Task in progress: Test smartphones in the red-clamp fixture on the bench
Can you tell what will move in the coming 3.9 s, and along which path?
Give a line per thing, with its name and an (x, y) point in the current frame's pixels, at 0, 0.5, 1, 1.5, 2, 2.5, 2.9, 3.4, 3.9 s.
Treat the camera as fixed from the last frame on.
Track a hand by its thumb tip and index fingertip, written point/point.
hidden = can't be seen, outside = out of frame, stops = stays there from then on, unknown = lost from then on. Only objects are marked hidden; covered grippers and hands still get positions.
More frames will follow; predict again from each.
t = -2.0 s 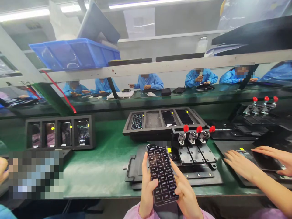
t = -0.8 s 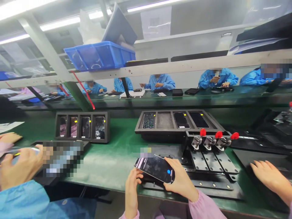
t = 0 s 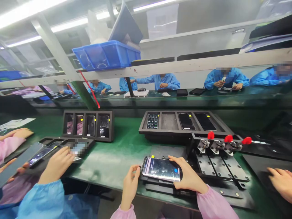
smartphone with yellow sticker: (161, 169) (161, 168) (162, 167) (162, 166) (163, 169) (182, 169) (182, 169) (182, 169) hidden
black sliding phone holder: (160, 179) (160, 179) (160, 179) (160, 179) (160, 179) (160, 179) (180, 179) (187, 180) hidden
left hand: (140, 168)/(140, 167) (142, 168)/(141, 168) (145, 164)/(141, 156) (150, 173)/(140, 155) (149, 173)/(145, 157) (139, 168)/(136, 157) (144, 170)/(142, 159) (149, 173)/(146, 160) unknown
right hand: (179, 183)/(170, 157) (176, 179)/(174, 158) (177, 182)/(179, 164) (178, 177)/(179, 163) (179, 178)/(180, 164) (194, 192)/(193, 180) (205, 198)/(204, 190) (213, 195)/(211, 191) (224, 195)/(221, 193)

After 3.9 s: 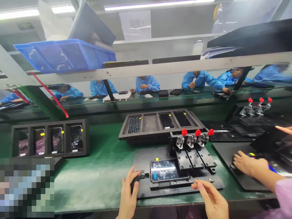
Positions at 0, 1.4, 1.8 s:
red-handled toggle clamp: (184, 133) (181, 148) (181, 150)
right hand: (198, 186)/(197, 184) (170, 174)/(168, 154) (174, 176)/(172, 156)

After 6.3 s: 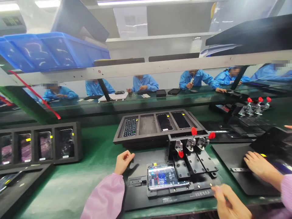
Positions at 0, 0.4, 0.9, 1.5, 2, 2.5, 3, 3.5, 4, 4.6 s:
smartphone with yellow sticker: (166, 176) (166, 176) (166, 176) (166, 176) (175, 175) stops
black sliding phone holder: (169, 190) (169, 190) (169, 190) (170, 189) (182, 188) stops
red-handled toggle clamp: (181, 154) (181, 153) (185, 141) (181, 132) stops
red-handled toggle clamp: (194, 131) (194, 131) (194, 131) (193, 131) (194, 131) (199, 150) (192, 152) stops
left hand: (134, 154)/(129, 160) (137, 168)/(134, 167) (140, 182)/(139, 177) (145, 180)/(146, 179) (151, 179)/(151, 171) (147, 180)/(147, 173) (149, 181)/(150, 174) (165, 188)/(163, 168) (130, 171)/(127, 161) (131, 171)/(126, 161)
right hand: (212, 185)/(211, 188) (180, 157)/(183, 143) (186, 146)/(187, 131) (198, 140)/(195, 134) (199, 139)/(197, 132) (204, 159)/(201, 150) (196, 163)/(194, 152) (212, 176)/(207, 163) (225, 180)/(223, 173) (221, 180)/(217, 177)

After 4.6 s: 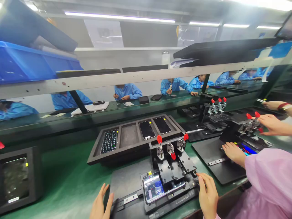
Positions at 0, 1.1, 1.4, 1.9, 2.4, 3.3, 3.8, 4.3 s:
red-handled toggle clamp: (173, 156) (173, 156) (173, 156) (173, 156) (178, 151) (171, 136) stops
red-handled toggle clamp: (186, 137) (186, 137) (186, 137) (186, 137) (186, 137) (187, 141) (185, 153) (183, 152)
left hand: (111, 194)/(105, 184) (111, 195)/(106, 184) (111, 195)/(106, 184) (115, 200)/(113, 187) (135, 200)/(135, 188) (147, 188)/(146, 179) (144, 194)/(143, 184) (154, 193)/(157, 179)
right hand: (200, 179)/(197, 176) (200, 178)/(197, 176) (200, 178)/(197, 175) (179, 166)/(181, 157) (175, 152)/(175, 138) (190, 143)/(186, 138) (188, 162)/(186, 154) (192, 165)/(188, 154)

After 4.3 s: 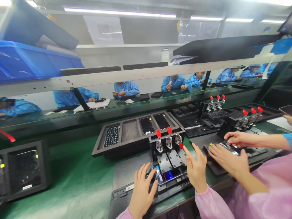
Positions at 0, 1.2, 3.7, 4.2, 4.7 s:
second black foam tray: hidden hidden (159, 105) (153, 115) (158, 120)
left hand: (153, 182)/(156, 170) (95, 174)/(94, 170) unknown
right hand: (188, 157)/(185, 147) (206, 153)/(198, 150) (170, 105)/(166, 104) (141, 119)/(137, 119) (135, 141)/(129, 138)

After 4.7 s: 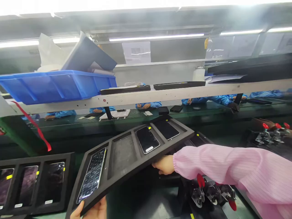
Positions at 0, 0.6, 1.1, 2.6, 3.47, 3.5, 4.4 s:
black foam tray holding three phones: hidden (173, 146) (176, 157) stops
second black foam tray: (192, 149) (181, 177) stops
right hand: (163, 175)/(155, 167) (208, 136)/(191, 123) (247, 191)/(240, 168) outside/(286, 212) outside outside outside/(144, 206)

